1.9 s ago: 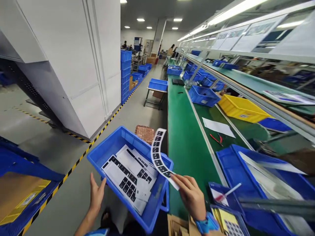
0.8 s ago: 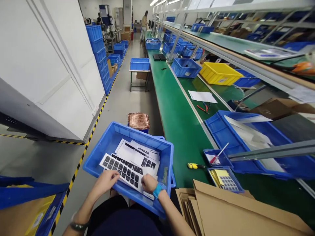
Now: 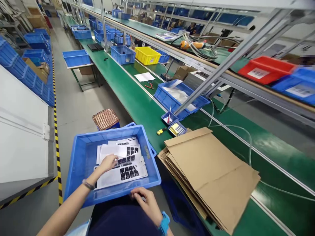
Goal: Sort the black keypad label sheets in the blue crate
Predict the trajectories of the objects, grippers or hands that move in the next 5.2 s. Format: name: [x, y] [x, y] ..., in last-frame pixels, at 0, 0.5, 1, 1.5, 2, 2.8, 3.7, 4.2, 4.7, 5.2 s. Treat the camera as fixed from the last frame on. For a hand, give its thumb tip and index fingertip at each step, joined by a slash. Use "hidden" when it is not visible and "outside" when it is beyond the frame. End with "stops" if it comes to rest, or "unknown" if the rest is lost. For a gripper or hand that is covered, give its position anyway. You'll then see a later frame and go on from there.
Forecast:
long strip of black keypad labels: [151, 174] [199, 187] outside [182, 228] [169, 220] [167, 218] [166, 216] stops
left hand: [118, 162]/[119, 161] [133, 169]/[130, 160] [121, 161]/[120, 159] [121, 175]/[125, 171] [126, 174]/[125, 164] [120, 172]/[121, 172] [119, 173]/[120, 174] [120, 176]/[121, 179] [119, 175]/[121, 168] [121, 181]/[120, 181]
right hand: [134, 193]/[131, 194] [187, 182]/[185, 173] outside/[222, 231] [194, 229]/[195, 219] [184, 222]/[184, 212] [181, 218]/[180, 208] [179, 215]/[178, 205] [177, 215]/[175, 205] stops

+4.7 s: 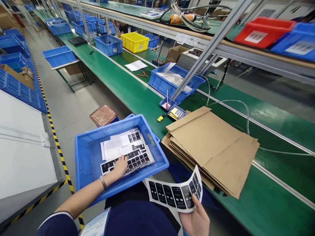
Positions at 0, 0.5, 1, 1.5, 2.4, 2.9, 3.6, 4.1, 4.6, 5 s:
long strip of black keypad labels: [177, 196] [177, 196] [176, 194] [177, 194] [178, 195] [179, 188] [187, 171] [179, 180] [179, 185] [176, 183]
wide white sheet with large black labels: hidden hidden hidden hidden hidden [120, 144] [121, 140] [117, 142] [117, 153] [127, 160]
small sheet with three black labels: [134, 137] [134, 137] [134, 137] [134, 137] [134, 137] hidden hidden hidden hidden [127, 137]
left hand: [127, 167]/[128, 161] [129, 172]/[128, 173] [124, 173]/[126, 155] [130, 172]/[130, 171] [123, 137]/[122, 135] [127, 153]/[129, 149] [124, 140]/[123, 137] [115, 140]/[118, 136] [115, 148]/[117, 143] [124, 141]/[124, 135]
right hand: [190, 192]/[186, 184] [189, 191]/[185, 183] [188, 189]/[185, 182] [188, 189]/[185, 182] [189, 191]/[185, 182] [191, 182]/[184, 176] [197, 165]/[193, 161] [190, 173]/[185, 168] [192, 180]/[186, 173] [188, 176]/[183, 171]

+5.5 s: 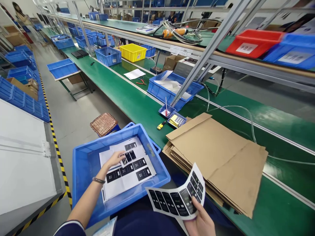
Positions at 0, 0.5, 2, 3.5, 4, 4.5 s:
small sheet with three black labels: [129, 157] [136, 174] hidden hidden hidden hidden
white sheet with six black keypad labels: hidden hidden [124, 150] [131, 176] stops
second strip of black keypad labels: hidden hidden hidden [126, 146] [124, 147] [124, 157]
left hand: [124, 156]/[125, 153] [120, 149]/[118, 144] [118, 150]/[119, 149] [117, 152]/[115, 147] [115, 147]/[114, 148] [117, 156]/[119, 154]
right hand: [191, 195]/[186, 187] [192, 195]/[186, 187] [188, 195]/[184, 189] [191, 195]/[186, 187] [186, 192]/[183, 186] [183, 189]/[180, 183]

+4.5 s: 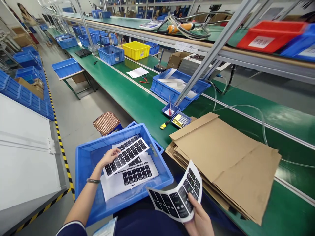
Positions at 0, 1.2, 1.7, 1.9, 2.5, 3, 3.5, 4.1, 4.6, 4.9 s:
long strip of black keypad labels: [177, 201] [168, 193] [159, 183] [164, 182] [190, 187] [181, 202] [176, 200] [177, 204] [170, 198] [166, 196]
second strip of black keypad labels: [126, 157] [171, 168] hidden hidden hidden hidden hidden hidden hidden hidden
third strip of black keypad labels: [128, 143] [127, 145] [149, 167] [137, 166] [189, 173] [193, 174] [184, 170] [186, 177] [182, 173] [176, 171]
white sheet with one black label: hidden hidden [126, 147] [126, 147] [128, 147] [128, 150] [131, 163] [129, 156] [141, 169] [131, 161]
left hand: [119, 155]/[121, 154] [120, 149]/[119, 146] [136, 173]/[138, 172] [132, 154]/[134, 156] [128, 153]/[128, 147] [120, 150]/[118, 147] [125, 166]/[124, 167] [121, 155]/[120, 152] [123, 182]/[129, 179] [113, 165]/[119, 159]
right hand: [187, 192]/[183, 185] [170, 183]/[176, 168] [161, 180]/[156, 173] [166, 179]/[162, 173] [190, 183]/[188, 183] [194, 188]/[194, 193] [187, 185]/[183, 174] [189, 187]/[186, 176] [179, 184]/[177, 174] [174, 183]/[172, 175]

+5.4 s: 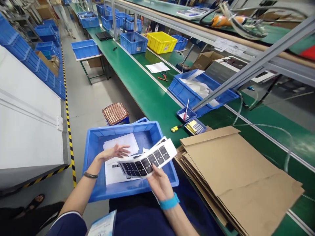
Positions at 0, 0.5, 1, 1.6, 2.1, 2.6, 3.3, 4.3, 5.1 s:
long strip of black keypad labels: [148, 163] [125, 140] stops
left hand: [120, 147]/[126, 147] [122, 157]/[125, 154] [132, 161]/[135, 156] [133, 169]/[139, 163] [133, 165]/[135, 162] unknown
right hand: [153, 164]/[152, 159] [136, 165]/[136, 163] [146, 191]/[142, 186] [146, 191]/[143, 186] [144, 180]/[144, 181] [146, 180]/[145, 169] [146, 179]/[144, 170] [147, 180]/[145, 173] [145, 179]/[145, 168]

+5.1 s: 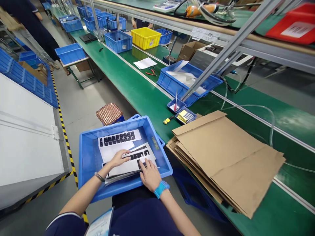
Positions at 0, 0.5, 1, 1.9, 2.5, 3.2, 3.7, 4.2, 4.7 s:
stack of black and white label sheets: [130, 164] [130, 168] [130, 172] [128, 173] [130, 168] stops
left hand: [129, 159]/[130, 153] [129, 167]/[128, 162] [127, 168]/[128, 153] [122, 154]/[125, 148] [129, 162]/[127, 165] [125, 158]/[127, 152] [127, 159]/[125, 156] [127, 156]/[126, 149] [129, 158]/[127, 157]
right hand: [141, 172]/[140, 162] [142, 172]/[143, 175] [141, 172]/[143, 176] [141, 171]/[143, 176] [143, 170]/[141, 161] [160, 160]/[162, 148] stops

